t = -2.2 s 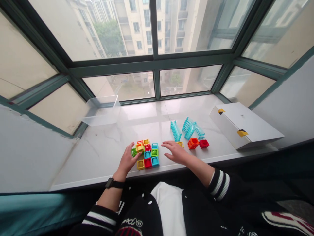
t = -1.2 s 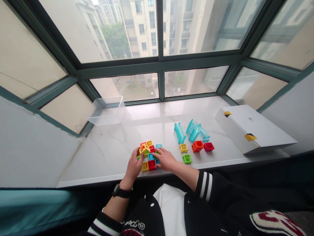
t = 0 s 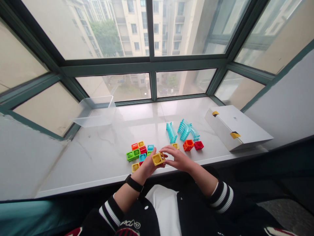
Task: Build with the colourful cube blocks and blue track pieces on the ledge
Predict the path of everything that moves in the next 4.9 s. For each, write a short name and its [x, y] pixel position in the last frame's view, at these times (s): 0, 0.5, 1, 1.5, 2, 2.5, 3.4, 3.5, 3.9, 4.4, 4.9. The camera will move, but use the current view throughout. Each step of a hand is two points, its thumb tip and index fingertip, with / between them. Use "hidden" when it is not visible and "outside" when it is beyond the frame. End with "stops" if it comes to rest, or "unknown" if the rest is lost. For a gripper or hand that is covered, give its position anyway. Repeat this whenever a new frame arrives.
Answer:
yellow cube block: [158, 159] [162, 152] [171, 149] [180, 142] [176, 145] stops
left hand: [155, 147]/[165, 157] [161, 156]/[159, 148] [171, 154]/[169, 146] [174, 151]/[172, 144] [174, 151]/[173, 143] [174, 151]/[173, 146] [175, 151]/[174, 145] [175, 151]/[174, 146] [175, 151]/[174, 146] [175, 151]/[174, 146] [147, 144]/[148, 142]
right hand: [164, 162]/[159, 153] [166, 156]/[164, 148] [176, 151]/[172, 143] [185, 144]/[180, 139] [179, 146]/[176, 141] stops

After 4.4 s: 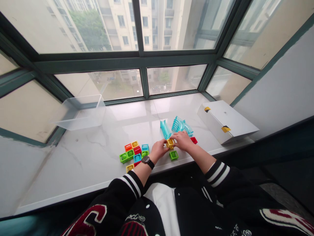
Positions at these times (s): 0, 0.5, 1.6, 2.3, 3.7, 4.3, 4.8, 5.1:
blue cube block: hidden [146, 164] [146, 164] [147, 164] [151, 149] [156, 148] [173, 144] [192, 147]
left hand: [170, 149]/[169, 143] [141, 144]/[142, 141] [143, 153]/[142, 147] [143, 152]/[142, 147] [151, 152]/[148, 144] [155, 152]/[152, 145] [157, 148]/[157, 142] [144, 148]/[143, 144]
right hand: [173, 144]/[170, 140] [173, 144]/[170, 140] [152, 170]/[147, 166] [152, 167]/[149, 166] [155, 152]/[154, 145] [155, 152]/[155, 140] [170, 150]/[174, 135] [187, 151]/[192, 140]

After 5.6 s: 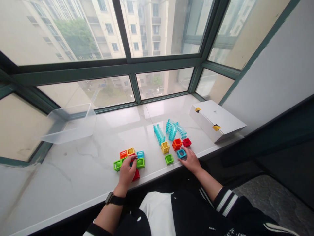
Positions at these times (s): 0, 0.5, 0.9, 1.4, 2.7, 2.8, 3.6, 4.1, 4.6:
left hand: [136, 160]/[137, 157] [136, 160]/[138, 158] [136, 160]/[138, 158] [136, 160]/[138, 158] [137, 160]/[139, 159] [137, 160]/[139, 158] [135, 161]/[138, 159] [117, 167]/[118, 164] [126, 183]/[127, 175]
right hand: [179, 158]/[181, 148] [179, 159]/[181, 148] [179, 158]/[183, 147] [176, 148]/[182, 138] [176, 147]/[181, 137] [176, 147]/[181, 137] [177, 146]/[178, 136] [152, 166]/[146, 163] [141, 181]/[132, 173]

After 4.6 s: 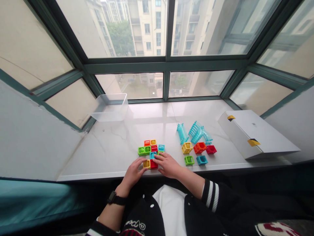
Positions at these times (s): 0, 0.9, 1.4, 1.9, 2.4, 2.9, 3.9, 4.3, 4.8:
yellow cube block: [146, 164] [137, 154] [148, 149] [167, 154] [169, 154] [172, 156] [202, 144] [193, 143] [189, 144]
left hand: [146, 167]/[147, 161] [135, 156]/[133, 152] [142, 147]/[147, 147] [164, 155]/[164, 152] [167, 159]/[166, 150] [170, 162]/[168, 152] [187, 152]/[185, 141] [185, 150]/[184, 138] [186, 151]/[185, 143]
right hand: [159, 170]/[152, 161] [159, 171]/[153, 160] [167, 156]/[163, 147] [167, 160]/[166, 148] [169, 161]/[169, 150] [171, 163]/[170, 150] [201, 150]/[202, 140] [193, 148]/[192, 138] [190, 148]/[188, 139]

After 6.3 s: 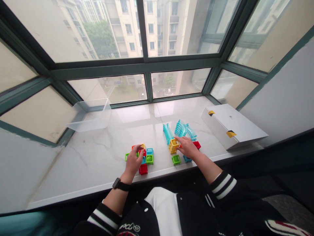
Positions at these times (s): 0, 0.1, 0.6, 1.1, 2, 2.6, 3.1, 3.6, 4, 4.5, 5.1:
green cube block: [127, 157] [127, 157] [127, 157] [127, 157] [130, 158] [129, 159] [128, 159] [149, 156] [152, 155] [158, 161] [172, 157]
left hand: [143, 151]/[142, 146] [136, 155]/[136, 151] [132, 159]/[131, 155] [130, 161]/[130, 156] [131, 160]/[134, 155] [130, 162]/[133, 155] [129, 160]/[126, 154] [148, 159]/[144, 150] [154, 162]/[150, 154] [158, 168]/[157, 159] [172, 165]/[169, 156]
right hand: [177, 147]/[174, 138] [177, 147]/[174, 138] [178, 147]/[174, 137] [180, 147]/[175, 136] [154, 168]/[148, 163] [153, 172]/[147, 163] [153, 171]/[147, 163] [152, 163]/[151, 152] [156, 159]/[157, 147] [161, 163]/[160, 150] [173, 163]/[173, 150]

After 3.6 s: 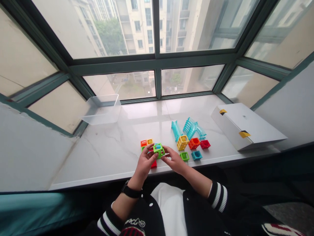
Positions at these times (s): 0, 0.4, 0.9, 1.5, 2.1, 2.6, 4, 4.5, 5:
green cube block: [158, 150] [162, 150] [168, 156] [183, 154] [189, 153] [187, 153] stops
left hand: [157, 153]/[154, 145] [163, 157]/[159, 149] [167, 162]/[165, 154] [181, 160]/[177, 152] [182, 160]/[182, 151] stops
right hand: [161, 157]/[160, 147] [165, 154]/[166, 142] [170, 158]/[169, 146] [182, 159]/[182, 146] [190, 157]/[189, 148] [189, 157]/[187, 149] stops

